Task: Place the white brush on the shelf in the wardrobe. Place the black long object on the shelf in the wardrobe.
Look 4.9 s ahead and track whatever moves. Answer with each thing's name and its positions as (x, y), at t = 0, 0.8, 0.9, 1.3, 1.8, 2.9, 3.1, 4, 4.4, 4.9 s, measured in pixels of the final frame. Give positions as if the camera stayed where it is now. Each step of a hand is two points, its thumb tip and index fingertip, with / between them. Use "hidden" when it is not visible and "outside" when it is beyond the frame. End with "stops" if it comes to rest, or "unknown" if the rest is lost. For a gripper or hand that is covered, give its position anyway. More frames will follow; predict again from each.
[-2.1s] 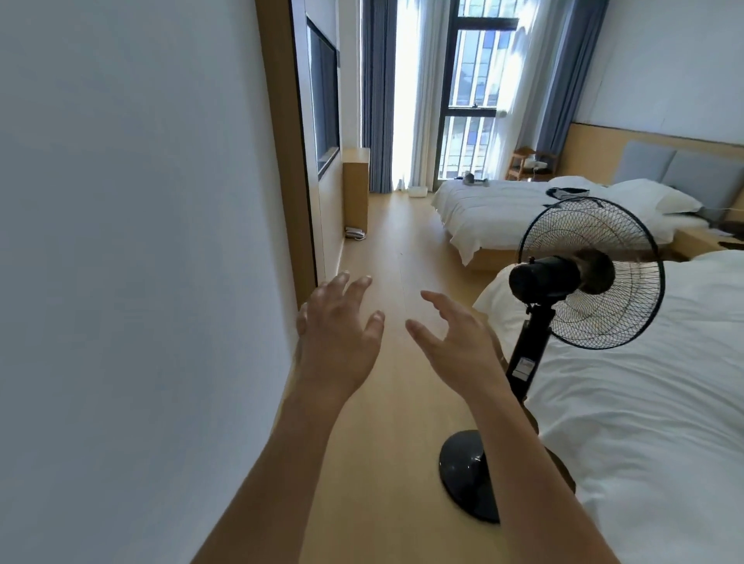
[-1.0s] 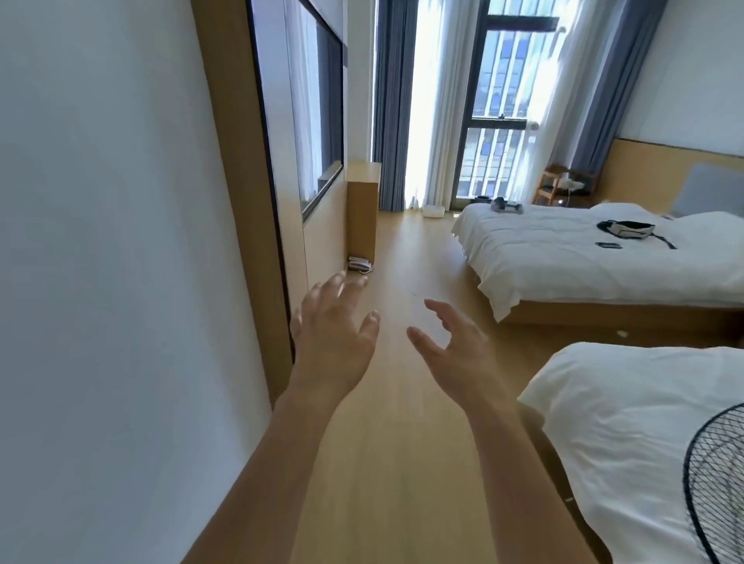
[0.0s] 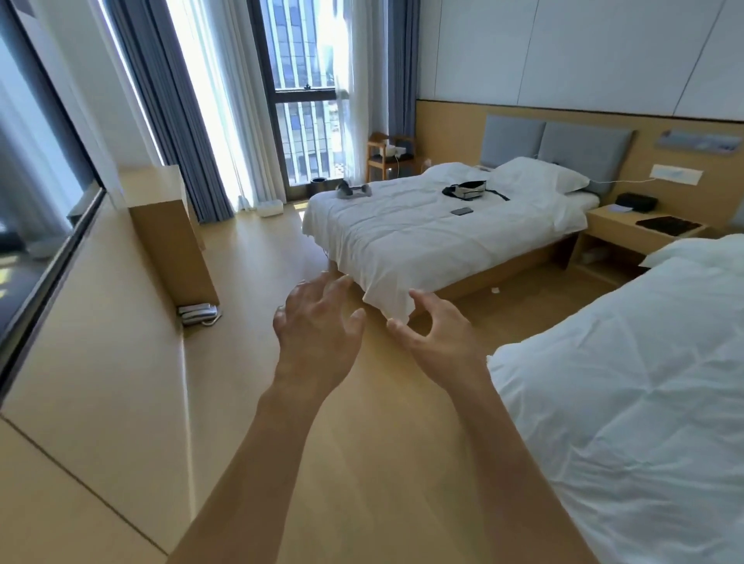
left hand: (361, 306)/(349, 271) (428, 187)/(426, 172) (435, 180)/(435, 167) (470, 166)/(476, 156) (518, 149)/(522, 141) (599, 138)/(605, 132) (613, 141)/(619, 136) (675, 151)/(678, 149) (684, 160)/(686, 160) (659, 205)/(654, 207)
right hand: (388, 317)/(408, 285) (439, 195)/(455, 184) (444, 187)/(461, 178) (480, 175)/(499, 169) (525, 159)/(541, 155) (603, 145)/(617, 142) (616, 148)/(629, 145) (677, 157)/(688, 155) (689, 164)/(698, 165) (681, 209)/(688, 214)

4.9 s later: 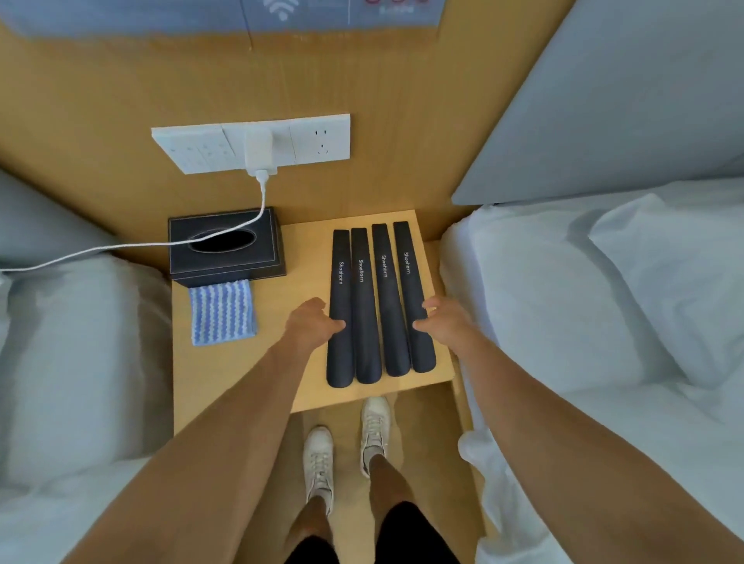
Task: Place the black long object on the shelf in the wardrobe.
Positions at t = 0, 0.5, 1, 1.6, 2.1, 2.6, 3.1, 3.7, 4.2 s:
long black shoehorn: (341, 307) (343, 305) (366, 266) outside hidden hidden hidden hidden hidden
long black shoehorn: (413, 297) (412, 295) (456, 273) outside hidden hidden hidden hidden hidden
left hand: (344, 321)/(321, 305) (343, 320)/(328, 317) (349, 287)/(346, 291) (645, 238)/(645, 235) unknown
right hand: (414, 322)/(425, 301) (416, 317)/(425, 312) (462, 304)/(468, 304) outside unknown

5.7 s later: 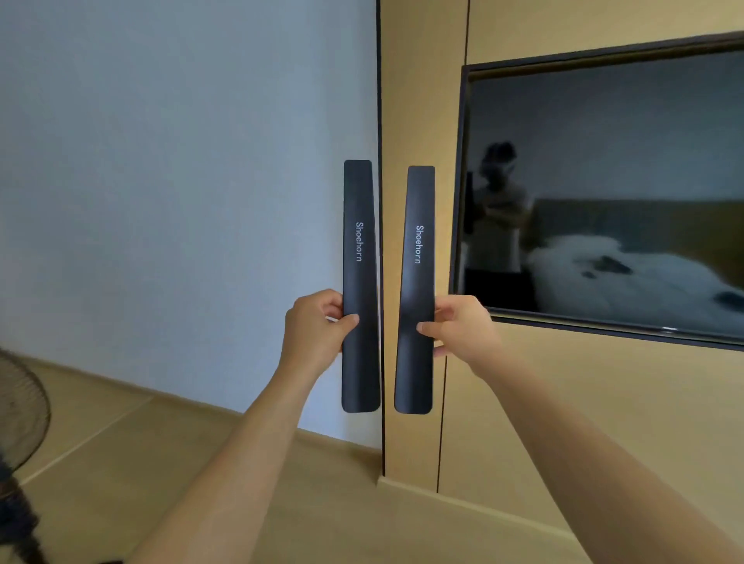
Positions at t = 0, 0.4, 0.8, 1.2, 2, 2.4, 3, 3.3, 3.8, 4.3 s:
long black shoehorn: (360, 286) (309, 248) (253, 249) (203, 233) (122, 222) (67, 228) outside outside outside outside
long black shoehorn: (417, 290) (346, 249) (286, 251) (228, 236) (141, 222) (89, 228) (18, 223) outside outside outside
left hand: (355, 316)/(351, 315) (306, 268)/(306, 267) (252, 267)/(253, 265) (203, 248)/(204, 245) (123, 233)/(125, 230) (70, 237)/(69, 235) outside outside outside outside
right hand: (419, 325)/(412, 312) (351, 273)/(345, 266) (294, 270)/(288, 263) (234, 250)/(231, 246) (146, 233)/(142, 229) (95, 238)/(91, 234) (22, 233)/(20, 228) outside outside outside

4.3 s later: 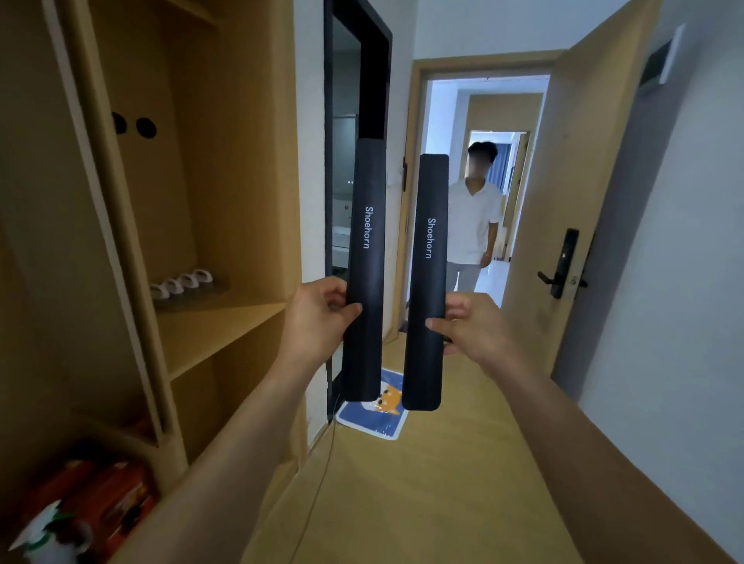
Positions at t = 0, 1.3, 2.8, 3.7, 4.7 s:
long black shoehorn: (366, 271) (226, 190) (54, 135) stops
long black shoehorn: (428, 283) (248, 194) (136, 161) (117, 151) (101, 136)
left hand: (360, 305)/(359, 301) (215, 215)/(215, 210) (44, 154)/(37, 149) (35, 153)/(35, 147) (30, 148)/(35, 144)
right hand: (427, 322)/(422, 307) (240, 223)/(234, 216) (121, 188)/(119, 179) (105, 175)/(102, 168) (94, 155)/(98, 153)

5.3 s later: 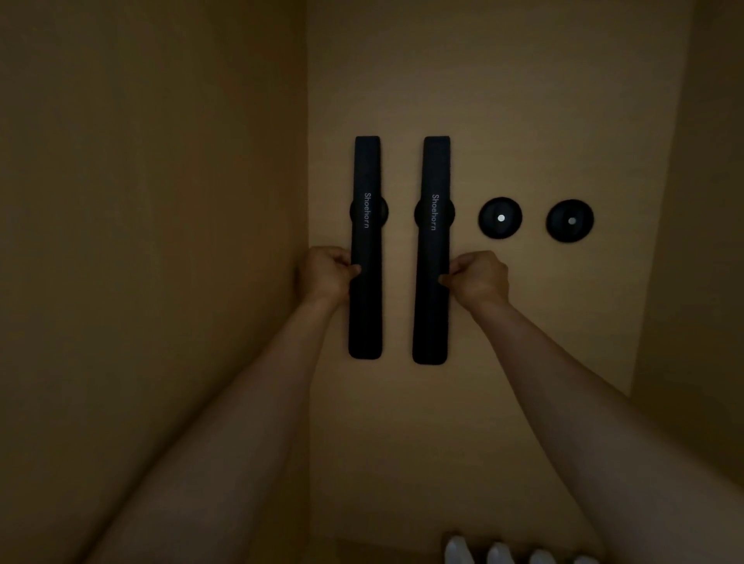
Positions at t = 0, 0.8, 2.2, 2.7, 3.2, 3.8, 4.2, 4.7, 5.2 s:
long black shoehorn: (366, 248) (366, 248) (423, 326) (423, 326) hidden hidden hidden hidden hidden
long black shoehorn: (432, 250) (432, 250) (668, 363) (668, 363) hidden hidden hidden hidden hidden
left hand: (356, 272)/(353, 266) (362, 266)/(351, 256) outside unknown
right hand: (441, 278)/(447, 273) (447, 289)/(452, 286) outside unknown

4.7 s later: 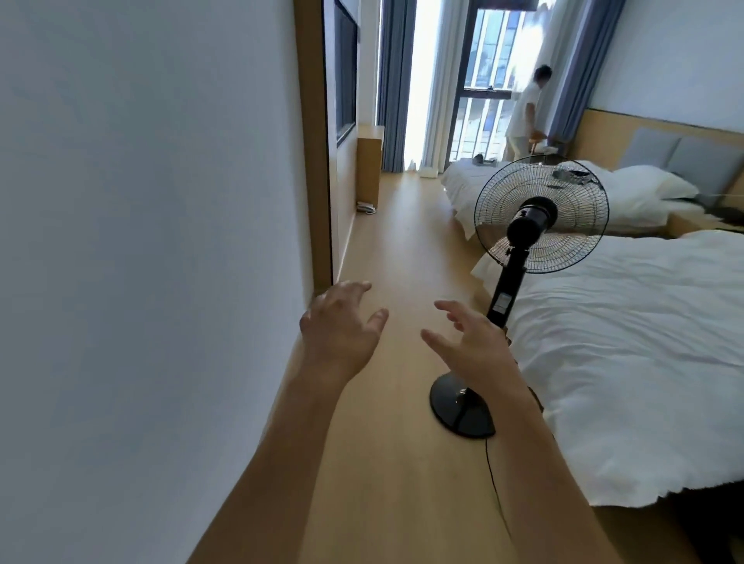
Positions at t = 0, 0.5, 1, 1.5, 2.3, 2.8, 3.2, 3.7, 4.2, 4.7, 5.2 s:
left hand: (384, 305)/(369, 280) (376, 223)/(370, 209) (386, 169)/(381, 160) (392, 153)/(389, 146) (412, 133)/(411, 128) (438, 126)/(438, 121) (470, 122)/(473, 118) (508, 129)/(513, 126) (547, 133)/(552, 131) (589, 141)/(595, 139) (630, 149)/(636, 147)
right hand: (421, 329)/(433, 301) (396, 236)/(407, 224) (399, 175)/(407, 168) (402, 158)/(409, 153) (417, 140)/(424, 137) (441, 133)/(448, 131) (473, 127)/(481, 125) (508, 135)/(518, 133) (549, 139)/(560, 138) (589, 144)/(599, 143) (629, 149)/(639, 150)

